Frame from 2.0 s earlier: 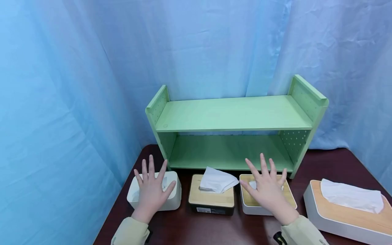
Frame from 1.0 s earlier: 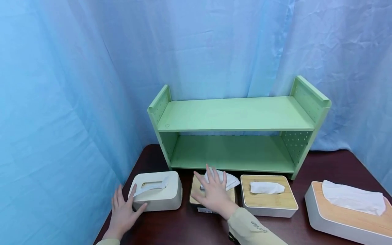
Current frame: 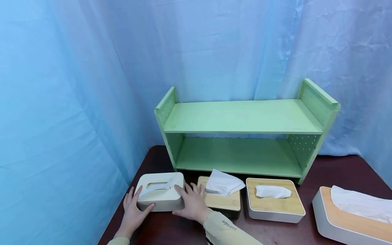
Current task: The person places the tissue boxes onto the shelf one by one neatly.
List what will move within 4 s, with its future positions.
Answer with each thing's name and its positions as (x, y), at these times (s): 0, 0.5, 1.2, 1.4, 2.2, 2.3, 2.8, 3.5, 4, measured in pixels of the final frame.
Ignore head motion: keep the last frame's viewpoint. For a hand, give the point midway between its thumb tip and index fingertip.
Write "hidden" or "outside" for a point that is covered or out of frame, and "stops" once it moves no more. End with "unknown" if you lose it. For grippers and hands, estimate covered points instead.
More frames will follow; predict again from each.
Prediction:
all-white tissue box: (160, 192) (159, 191) (157, 180) (159, 177) (185, 164) (189, 163) (206, 159) (213, 141) (212, 128)
left hand: (152, 194) (152, 194) (147, 187) (150, 185) (173, 174) (176, 172) (192, 166) (196, 149) (195, 135)
right hand: (178, 197) (178, 198) (176, 187) (180, 182) (206, 170) (210, 170) (226, 165) (235, 149) (235, 136)

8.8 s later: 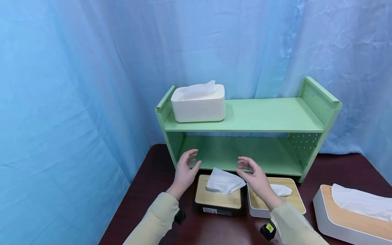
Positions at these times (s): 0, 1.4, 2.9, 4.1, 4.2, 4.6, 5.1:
black tissue box with wooden lid: (218, 195) (218, 195) (212, 195) (211, 182) (211, 181) (218, 175) (239, 163)
left hand: (203, 155) (211, 189) (203, 190) (201, 183) (201, 181) (205, 177) (219, 166)
right hand: (239, 162) (236, 183) (225, 195) (223, 182) (224, 180) (232, 174) (253, 160)

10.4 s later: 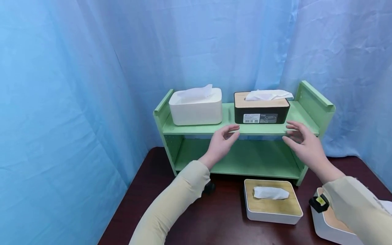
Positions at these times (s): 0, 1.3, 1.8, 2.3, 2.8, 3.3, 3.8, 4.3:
small white tissue box with bamboo lid: (273, 201) (273, 201) (273, 201) (272, 201) (272, 200) (272, 200) (268, 201) (258, 197)
left hand: (242, 129) (245, 174) (250, 184) (257, 194) (257, 197) (256, 198) (252, 199) (242, 195)
right hand: (286, 127) (288, 183) (289, 189) (285, 196) (285, 197) (285, 198) (281, 201) (272, 198)

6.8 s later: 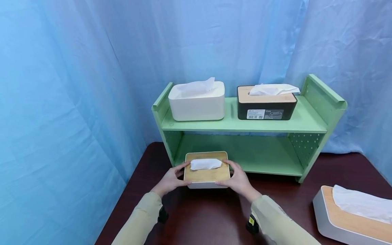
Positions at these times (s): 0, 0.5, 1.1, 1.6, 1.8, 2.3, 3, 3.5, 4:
small white tissue box with bamboo lid: (207, 169) (205, 163) (205, 160) (205, 160) (205, 159) (200, 152) (198, 148) stops
left hand: (195, 170) (192, 162) (190, 161) (199, 178) (201, 178) (198, 168) (198, 160) (201, 164) (209, 167)
right hand: (222, 170) (222, 162) (225, 160) (221, 182) (220, 182) (214, 173) (212, 167) (217, 168) (237, 167)

